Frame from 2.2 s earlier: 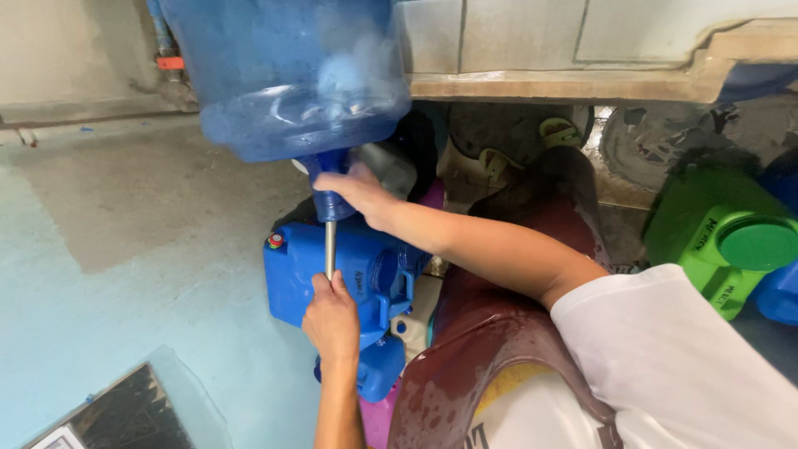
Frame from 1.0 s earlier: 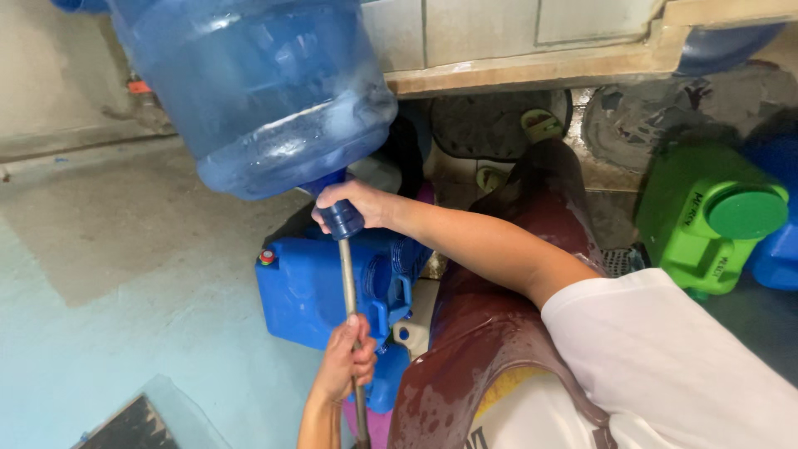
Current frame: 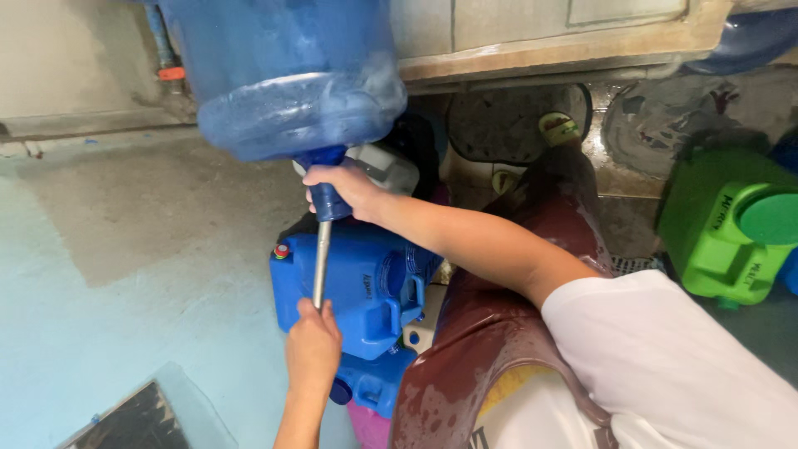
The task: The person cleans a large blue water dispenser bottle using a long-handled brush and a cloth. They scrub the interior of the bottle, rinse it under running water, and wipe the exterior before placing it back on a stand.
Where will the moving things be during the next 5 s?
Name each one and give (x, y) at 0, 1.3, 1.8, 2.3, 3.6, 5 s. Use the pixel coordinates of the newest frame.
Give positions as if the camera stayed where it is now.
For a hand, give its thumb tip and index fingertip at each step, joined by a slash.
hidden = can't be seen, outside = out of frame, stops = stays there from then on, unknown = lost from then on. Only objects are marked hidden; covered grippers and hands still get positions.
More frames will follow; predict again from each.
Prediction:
large translucent blue water bottle: (294, 67) (296, 60) (292, 47) (303, 56) (282, 70) (293, 76)
long metal-handled bottle brush: (320, 268) (346, 213) (344, 227) (357, 250) (339, 252) (320, 257)
left hand: (332, 300)/(321, 310) (354, 217)/(355, 235) (349, 245)/(358, 264) (362, 274)/(360, 297) (348, 280)/(358, 293) (322, 293)/(323, 302)
right hand: (310, 178)/(311, 182) (319, 165)/(314, 173) (317, 166)/(317, 176) (345, 176)/(334, 185) (313, 178)/(307, 182) (303, 185)/(307, 182)

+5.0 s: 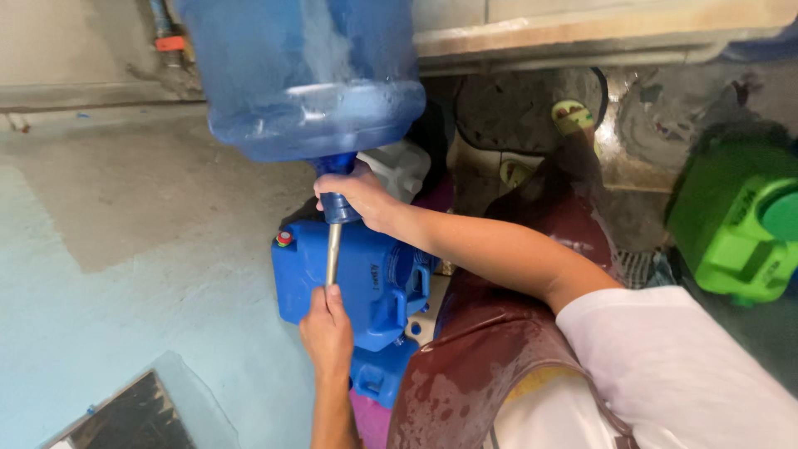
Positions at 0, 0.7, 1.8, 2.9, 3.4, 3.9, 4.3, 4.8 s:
large translucent blue water bottle: (309, 69) (300, 85) (297, 84) (325, 56) (335, 66) (338, 71) (302, 74) (283, 74)
long metal-handled bottle brush: (333, 256) (341, 243) (348, 247) (348, 217) (372, 238) (360, 233) (333, 237) (328, 242)
left hand: (335, 292)/(336, 301) (347, 257)/(358, 273) (348, 267)/(358, 277) (349, 239)/(345, 250) (365, 259)/(384, 286) (355, 257)/(373, 272) (337, 259)/(338, 267) (332, 253)/(339, 270)
right hand: (318, 183)/(322, 180) (315, 192)/(323, 177) (315, 182)/(322, 179) (332, 160)/(363, 140) (347, 162)/(330, 160) (344, 165)/(331, 167) (307, 180)/(308, 185) (298, 192)/(308, 182)

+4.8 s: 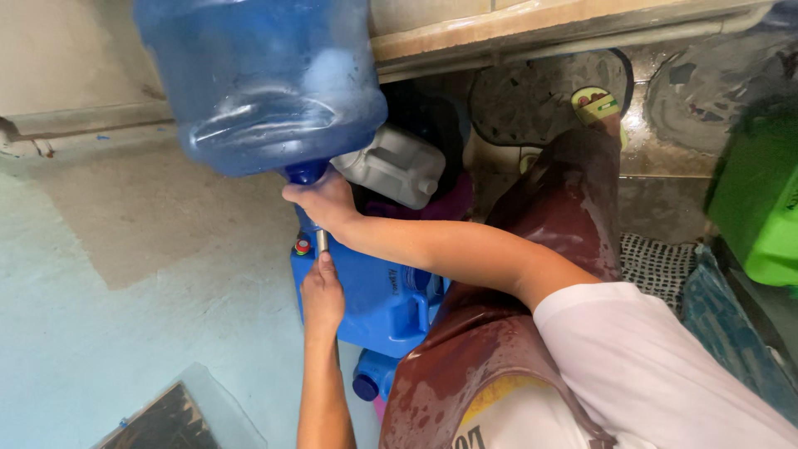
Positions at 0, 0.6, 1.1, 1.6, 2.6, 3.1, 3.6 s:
large translucent blue water bottle: (269, 75) (284, 79) (280, 89) (273, 89) (302, 67) (314, 71) (268, 72)
long metal-handled bottle brush: (323, 239) (316, 246) (331, 261) (336, 263) (303, 233) (339, 240) (288, 242)
left hand: (326, 250)/(337, 269) (326, 269)/(327, 276) (332, 285)/(342, 309) (333, 283)/(342, 311) (305, 256)/(294, 274) (334, 261)/(342, 289) (290, 266)/(289, 275)
right hand: (289, 189)/(301, 181) (287, 180)/(293, 181) (300, 191)/(303, 188) (310, 203)/(312, 203) (293, 163)/(299, 162) (332, 170)/(320, 174) (269, 161)/(300, 145)

